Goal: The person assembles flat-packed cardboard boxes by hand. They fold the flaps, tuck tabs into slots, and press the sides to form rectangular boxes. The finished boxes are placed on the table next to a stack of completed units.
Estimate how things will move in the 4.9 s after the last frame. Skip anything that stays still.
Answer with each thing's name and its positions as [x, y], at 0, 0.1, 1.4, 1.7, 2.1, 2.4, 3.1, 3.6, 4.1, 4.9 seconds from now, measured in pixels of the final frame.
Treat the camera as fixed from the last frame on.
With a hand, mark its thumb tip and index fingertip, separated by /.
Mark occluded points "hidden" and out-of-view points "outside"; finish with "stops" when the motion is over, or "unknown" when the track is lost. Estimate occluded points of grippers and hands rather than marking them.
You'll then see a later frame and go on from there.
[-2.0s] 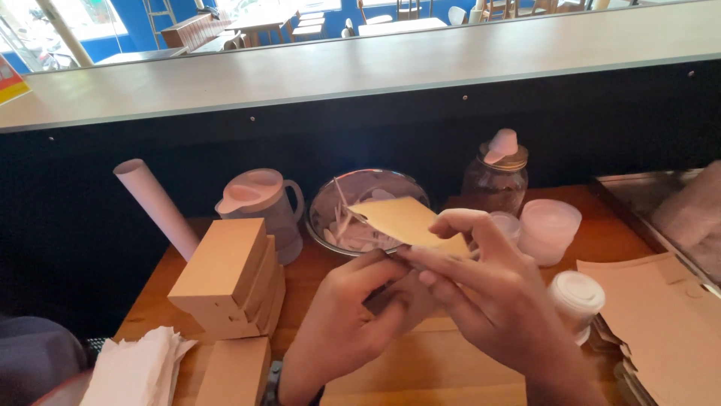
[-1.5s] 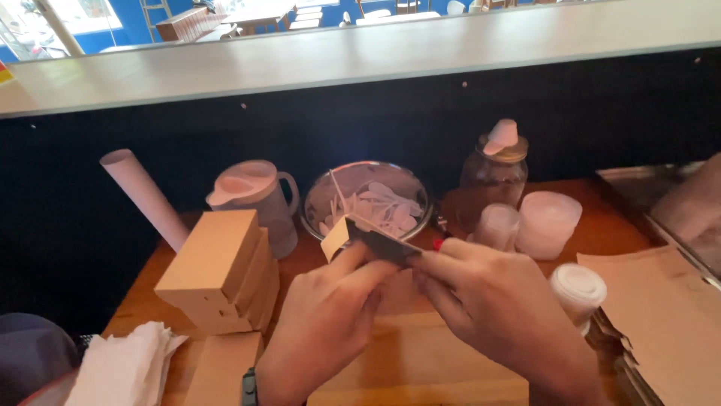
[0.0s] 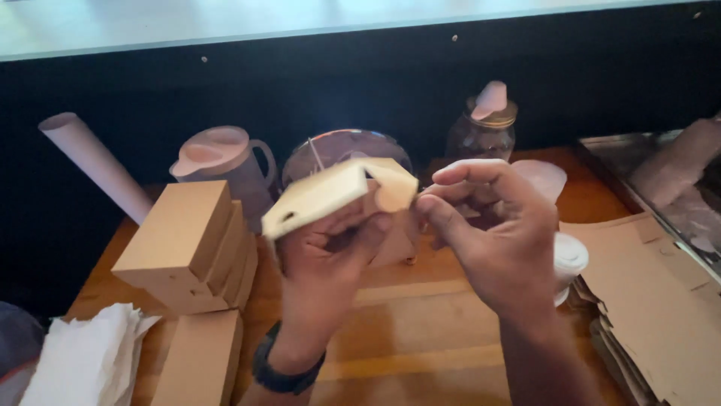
brown cardboard takeout box: [355, 201] [367, 208] [331, 206] [331, 205] [332, 212] [331, 211] [331, 205] [366, 225] [360, 228] [365, 246]
left hand: [387, 218]/[377, 184] [388, 222]/[375, 185] [372, 251]/[347, 211] [374, 247]/[319, 195] [336, 230]/[379, 223] [383, 236]/[338, 181] [391, 292]/[368, 236] [415, 272]/[414, 202] [374, 226]/[376, 202] [376, 221]/[372, 222]
right hand: [417, 203]/[435, 181] [425, 202]/[439, 186] [396, 214]/[407, 219] [406, 204]/[404, 214] [400, 211]/[403, 224] [396, 214]/[412, 234] [370, 263]/[368, 213] [421, 197]/[415, 191] [419, 208]/[418, 213] [388, 221]/[392, 224]

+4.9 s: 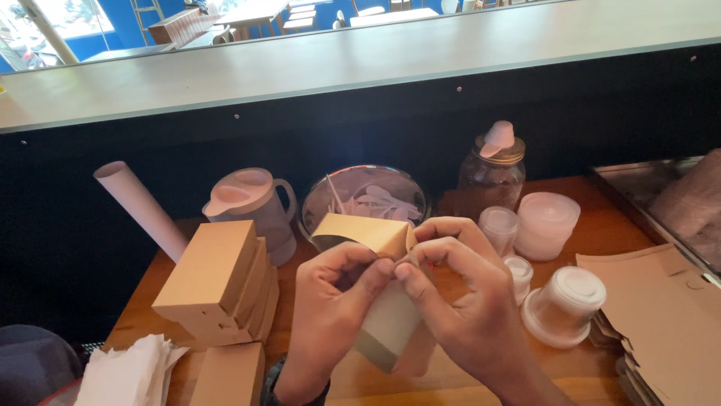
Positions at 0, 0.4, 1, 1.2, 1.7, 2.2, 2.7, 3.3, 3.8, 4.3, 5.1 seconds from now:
brown cardboard takeout box: [385, 288] [389, 291] [391, 291] [391, 293] [392, 295] [394, 292] [391, 295] [395, 292] [392, 293] [390, 294] [373, 274]
left hand: [394, 264]/[390, 264] [395, 263]/[398, 259] [395, 263]/[400, 258] [397, 264]/[401, 260] [405, 271]/[400, 268] [398, 267]/[395, 270] [392, 259]/[392, 252] [409, 269]/[400, 267] [403, 269]/[394, 263] [392, 266]/[393, 261] [403, 279]/[396, 245]
right hand: [405, 267]/[409, 269] [410, 256]/[418, 267] [418, 248]/[422, 261] [414, 255]/[418, 266] [415, 250]/[424, 264] [409, 265]/[412, 269] [414, 257]/[418, 268] [411, 255]/[415, 257] [409, 256]/[414, 257] [415, 262]/[411, 257] [420, 268]/[415, 262]

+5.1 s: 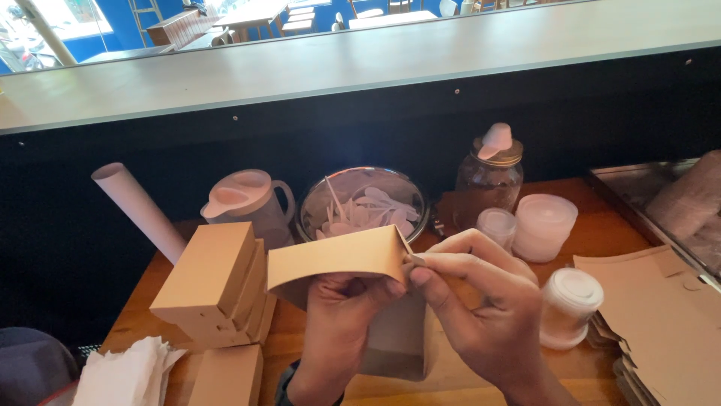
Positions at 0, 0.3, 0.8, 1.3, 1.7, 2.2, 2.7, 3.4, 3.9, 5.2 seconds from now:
left hand: [402, 281]/[394, 247] [402, 281]/[400, 259] [407, 284]/[397, 254] [403, 281]/[397, 255] [395, 273]/[400, 260] [399, 268]/[382, 244] [399, 274]/[391, 266] [396, 276]/[400, 271] [380, 272]/[376, 274] [391, 275]/[388, 267]
right hand: [418, 270]/[413, 264] [418, 269]/[413, 264] [414, 270]/[415, 268] [413, 272]/[414, 267] [412, 271]/[414, 267] [412, 263]/[421, 268] [417, 269]/[425, 279] [413, 266]/[412, 254] [399, 294]/[397, 269] [409, 276]/[412, 268]

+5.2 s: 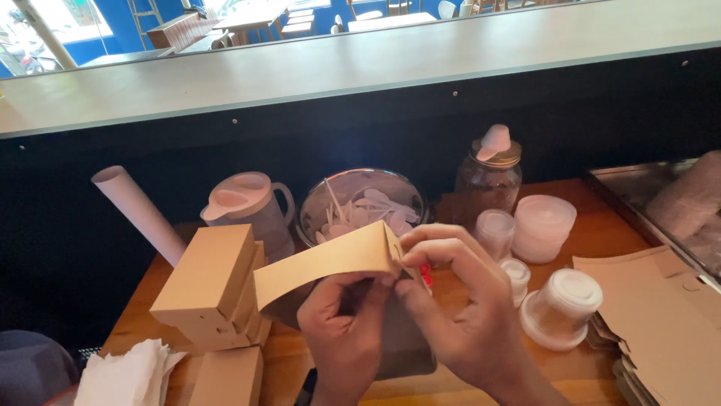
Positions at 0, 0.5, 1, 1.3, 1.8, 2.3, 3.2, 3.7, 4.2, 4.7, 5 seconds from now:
brown cardboard takeout box: [363, 271] [357, 269] [358, 267] [354, 263] [375, 258] [369, 253] [370, 259] [369, 259] [380, 248] [410, 233] [404, 258]
left hand: [390, 278]/[387, 270] [373, 272]/[367, 271] [375, 266]/[368, 256] [375, 271]/[373, 254] [369, 268]/[371, 265] [390, 266]/[381, 262] [395, 278]/[390, 268] [396, 280]/[390, 268] [335, 266]/[359, 246] [302, 273]/[294, 226] [335, 271]/[307, 206]
right hand: [407, 279]/[410, 270] [395, 284]/[386, 263] [388, 291]/[382, 261] [394, 284]/[381, 252] [381, 283]/[386, 269] [378, 291]/[402, 252] [376, 298]/[404, 240] [377, 300]/[402, 240] [411, 276]/[465, 221] [494, 219]/[521, 167] [465, 247]/[489, 183]

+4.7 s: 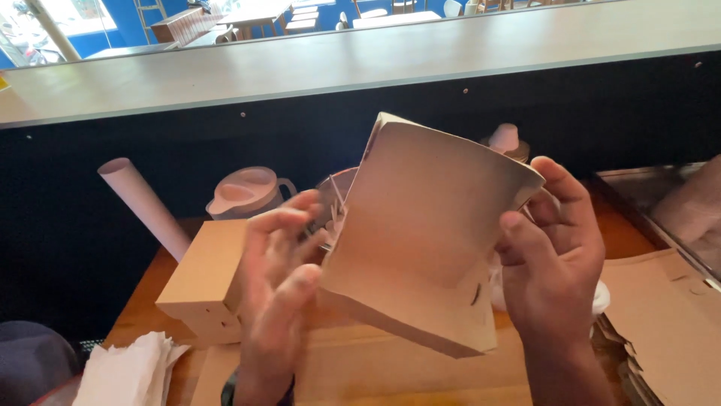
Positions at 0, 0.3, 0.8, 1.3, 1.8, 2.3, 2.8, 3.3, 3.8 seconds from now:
brown cardboard takeout box: [419, 231] [415, 256] [384, 309] [407, 298] [412, 311] [408, 315] [403, 310] stops
left hand: [313, 269]/[304, 221] [347, 268]/[316, 202] [335, 300]/[345, 291] [379, 349]/[365, 306] [390, 338]/[378, 296] [388, 343]/[375, 290] [365, 327]/[359, 289] [371, 331]/[361, 290] [354, 317]/[348, 290]
right hand: [506, 219]/[534, 167] [475, 247]/[502, 183] [474, 302]/[443, 266] [432, 313]/[436, 285] [436, 295]/[448, 276] [425, 307]/[442, 272] [432, 307]/[451, 278] stops

